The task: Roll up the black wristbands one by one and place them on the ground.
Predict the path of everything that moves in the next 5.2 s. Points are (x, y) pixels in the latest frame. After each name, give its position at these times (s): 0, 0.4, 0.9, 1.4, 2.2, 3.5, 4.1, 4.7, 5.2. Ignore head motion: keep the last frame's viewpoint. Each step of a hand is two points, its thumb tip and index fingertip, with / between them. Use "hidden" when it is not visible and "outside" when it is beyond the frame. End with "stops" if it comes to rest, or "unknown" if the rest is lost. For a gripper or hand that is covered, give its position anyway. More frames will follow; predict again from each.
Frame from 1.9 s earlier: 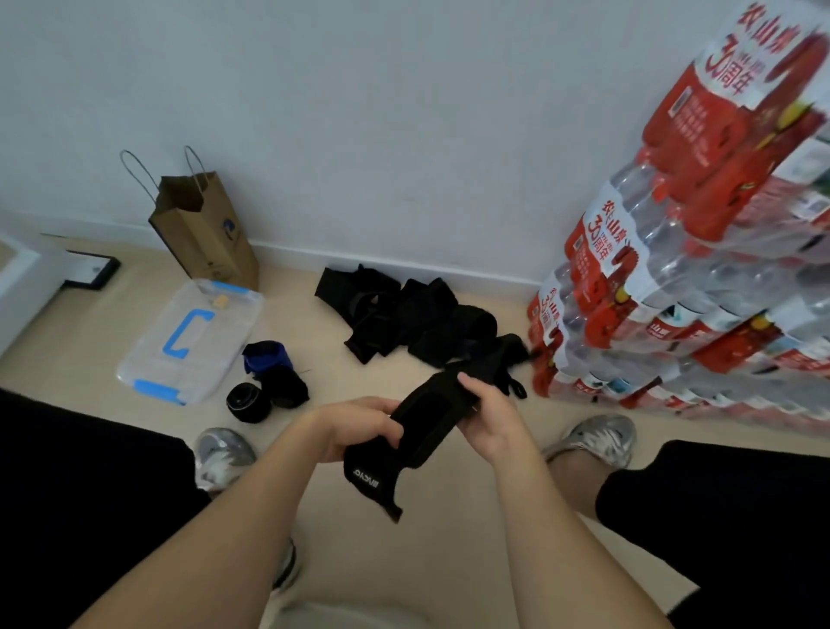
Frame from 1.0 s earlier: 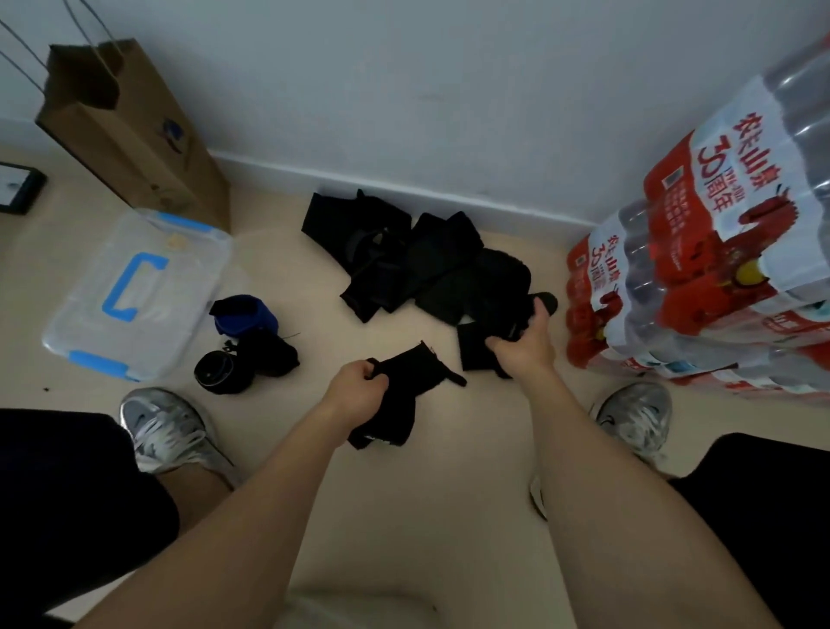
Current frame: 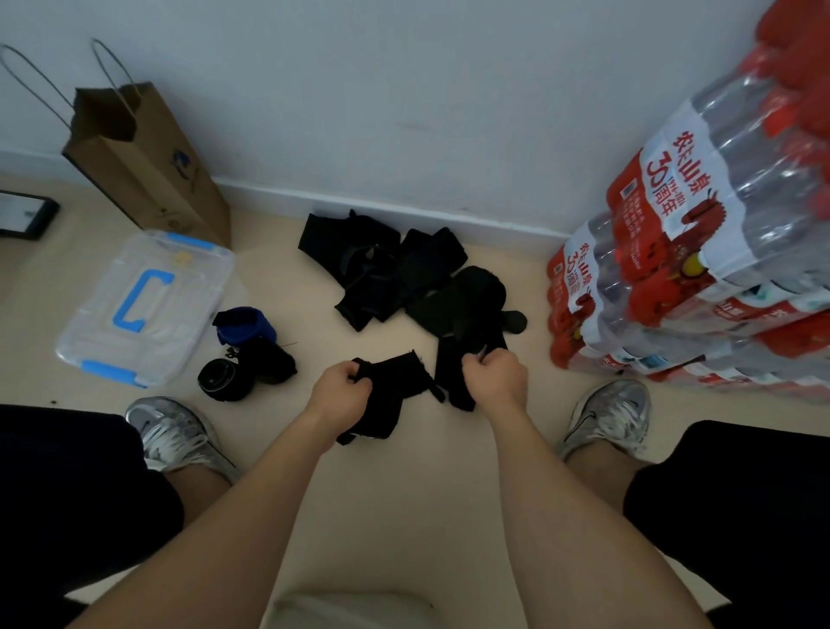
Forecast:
black wristband with white logo: (386, 389) (383, 383) (390, 375) (370, 374) (387, 390) (387, 389) (392, 405) (377, 416) (365, 435)
black wristband with thumb loop: (460, 370) (472, 383) (510, 356) stops
wide black wrap with rounded tab: (460, 303) (460, 303) (459, 309) (430, 317) (416, 339) (440, 384) stops
black wristband with grey velcro tab: (346, 244) (346, 244) (346, 244) (346, 244) (346, 244) (412, 312) (401, 323) (396, 326) (390, 349)
left hand: (363, 379)/(373, 379) (355, 354)/(353, 369) (374, 345)/(369, 360) (336, 346)/(337, 343) (339, 349)/(341, 349) (380, 332)/(376, 283) (390, 374)/(397, 373) (384, 377)/(387, 369) (359, 331)/(381, 362)
right hand: (472, 357)/(477, 374) (478, 347)/(487, 329) (477, 303)/(509, 292) (405, 355)/(410, 346) (431, 327)/(431, 304) (428, 335)/(439, 342) (487, 318)/(478, 333) (417, 342)/(447, 324) (403, 377)/(415, 367)

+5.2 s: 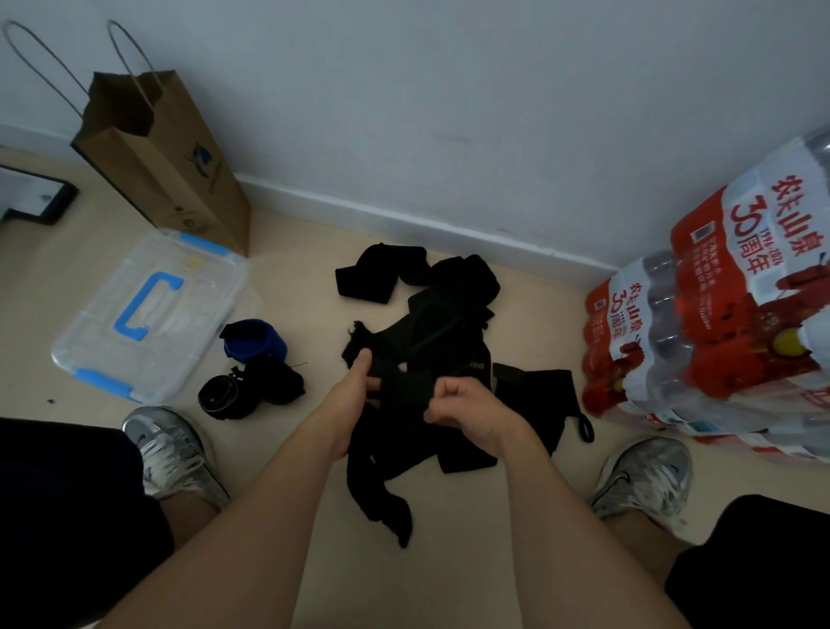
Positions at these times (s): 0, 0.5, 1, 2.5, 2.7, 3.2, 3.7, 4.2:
black wristband with white logo: (372, 477) (353, 502) (357, 487) (319, 426) (285, 441) (326, 443) (332, 427) (322, 418)
black wristband with grey velcro tab: (409, 386) (421, 410) (397, 397) (450, 332) (455, 321) (395, 360) (438, 362) (428, 343)
left hand: (375, 359)/(397, 395) (409, 455)/(419, 413) (386, 389)/(390, 386) (367, 414)/(336, 396) (390, 387)/(344, 376) (411, 299)/(384, 359) (331, 319)/(339, 336) (385, 282)/(364, 328)
right hand: (420, 419)/(434, 410) (437, 390)/(445, 366) (408, 401)/(395, 396) (477, 307)/(466, 317) (482, 324)/(467, 312) (415, 396)/(378, 347) (492, 323)/(442, 317) (389, 343)/(366, 248)

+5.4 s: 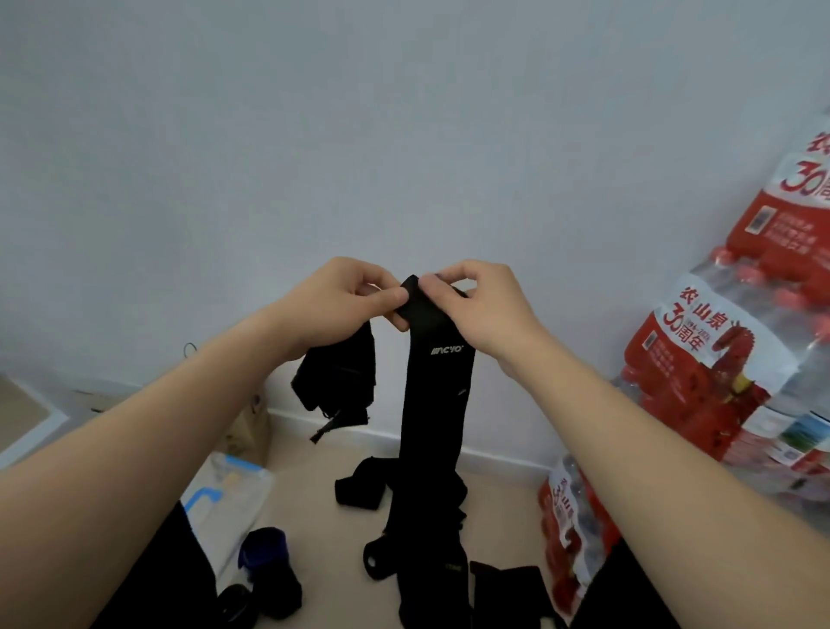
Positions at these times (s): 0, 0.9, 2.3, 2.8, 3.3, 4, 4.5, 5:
black wristband with white logo: (337, 376) (340, 361) (322, 327) (362, 333) (367, 363) (347, 408) (346, 370) (315, 389)
black wristband with grey velcro tab: (436, 383) (429, 349) (394, 326) (420, 357) (417, 364) (437, 319) (401, 359) (406, 315)
left hand: (402, 295)/(402, 312) (362, 287)/(366, 293) (368, 297)/(326, 266) (353, 287)/(371, 277) (377, 320)/(412, 298) (423, 340)/(425, 342) (374, 278)/(370, 295) (349, 301)/(352, 307)
right hand: (422, 274)/(431, 285) (401, 304)/(401, 322) (459, 269)/(435, 270) (418, 276)/(406, 284) (397, 276)/(389, 294) (471, 281)/(457, 274) (405, 363)/(397, 363) (407, 291)/(403, 281)

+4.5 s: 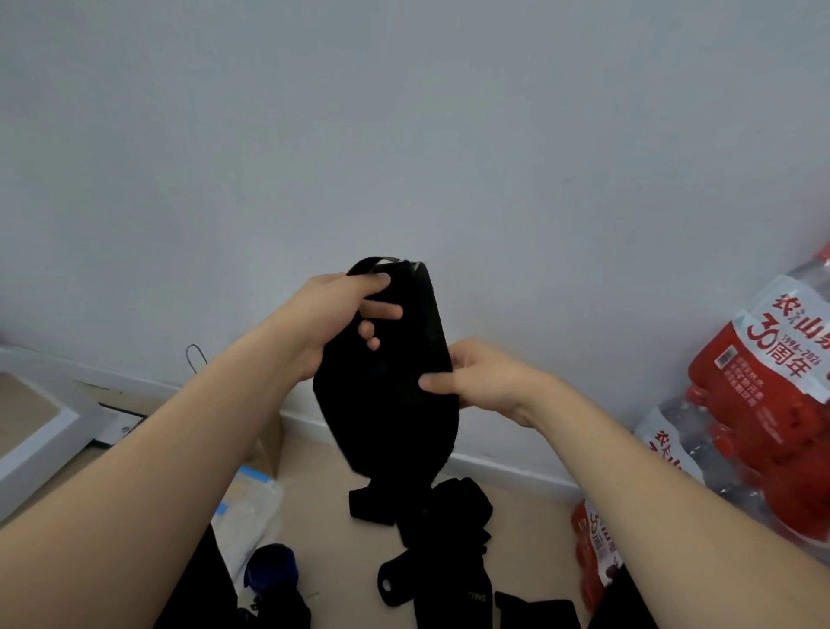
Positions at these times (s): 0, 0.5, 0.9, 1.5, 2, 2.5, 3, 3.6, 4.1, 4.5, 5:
black wristband with white logo: (357, 389) (318, 416) (398, 373) (388, 433) (441, 433) (419, 525) outside outside outside (360, 609) (348, 557)
black wristband with grey velcro tab: (421, 376) (428, 324) (448, 348) (448, 421) (387, 475) (390, 619) (469, 533) (407, 518) (395, 453) (368, 427) (366, 401)
left hand: (390, 280)/(386, 299) (359, 308)/(363, 316) (398, 326)/(406, 325) (399, 314)/(408, 282) (401, 376)/(432, 334) (383, 426)/(409, 426) (369, 598)/(384, 595) (360, 567)/(338, 589) (374, 403)/(367, 399) (349, 366)/(373, 358) (367, 352)/(350, 367)
right hand: (426, 380)/(417, 379) (430, 295)/(425, 283) (439, 325)/(416, 307) (441, 325)/(426, 313) (449, 341)/(410, 355) (420, 414)/(419, 406) (450, 483)/(434, 410) (392, 459)/(399, 416) (394, 412)/(387, 395) (379, 403)/(369, 360) (379, 341)/(382, 347)

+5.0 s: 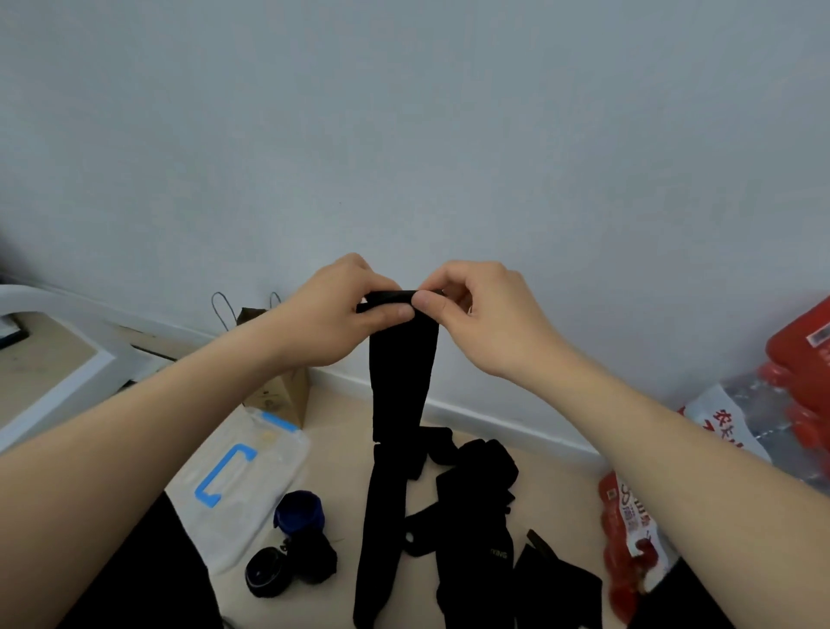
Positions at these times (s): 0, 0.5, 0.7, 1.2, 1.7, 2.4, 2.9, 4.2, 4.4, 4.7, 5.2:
black wristband with white logo: (381, 525) (372, 551) (374, 540) (380, 535) (378, 542) (371, 542) (374, 543) stops
black wristband with grey velcro tab: (402, 363) (399, 374) (401, 363) (407, 373) (394, 386) (387, 378) (384, 372) (395, 373) (386, 365) (391, 365) (387, 356)
left hand: (404, 309)/(384, 325) (408, 278)/(416, 285) (408, 297)/(410, 288) (410, 307)/(400, 295) (406, 305)/(415, 306) (393, 327)/(390, 304) (391, 330)/(395, 307) (399, 302)/(406, 314) (396, 315)/(398, 302) (406, 303)/(411, 325) (406, 316)/(403, 319)
right hand: (419, 297)/(422, 304) (421, 292)/(430, 289) (420, 304)/(428, 292) (417, 310)/(419, 297) (414, 299)/(412, 299) (410, 329)/(408, 314) (412, 317)/(409, 315) (424, 304)/(406, 289) (417, 301)/(409, 283) (422, 311)/(420, 294) (417, 314)/(418, 296)

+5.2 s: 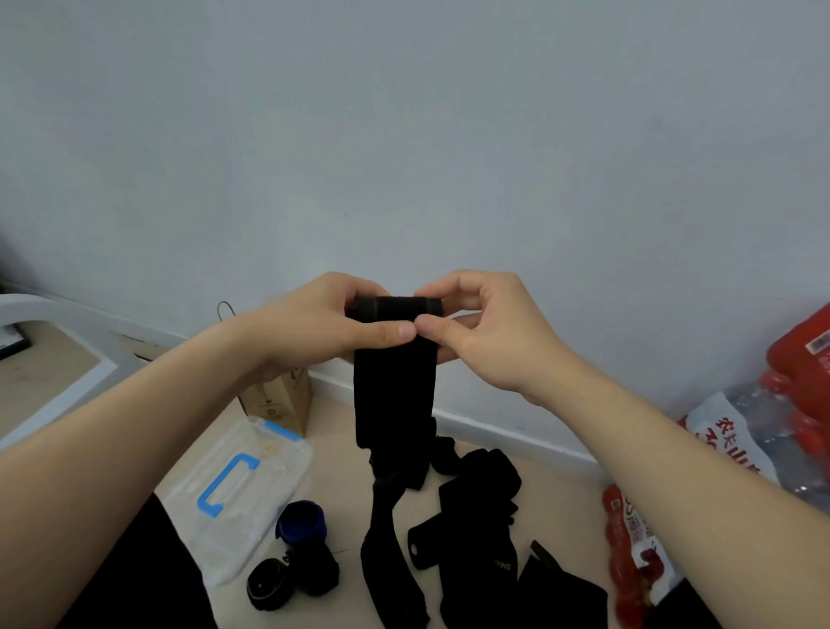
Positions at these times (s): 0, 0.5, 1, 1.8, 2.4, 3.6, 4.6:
black wristband with white logo: (388, 551) (389, 535) (386, 506) (401, 508) (405, 451) (418, 414) (416, 395)
black wristband with grey velcro tab: (394, 363) (397, 358) (390, 345) (414, 354) (400, 308) (428, 287) (411, 290)
left hand: (413, 324)/(410, 327) (408, 340)/(409, 322) (408, 336)/(398, 307) (407, 348)/(425, 330) (394, 309)/(405, 298) (412, 309)/(439, 261) (416, 311)/(418, 282)
right hand: (424, 322)/(424, 305) (424, 330)/(424, 310) (418, 313)/(421, 309) (445, 263)/(419, 278) (433, 325)/(440, 272) (430, 312)/(424, 301) (437, 272)/(428, 279)

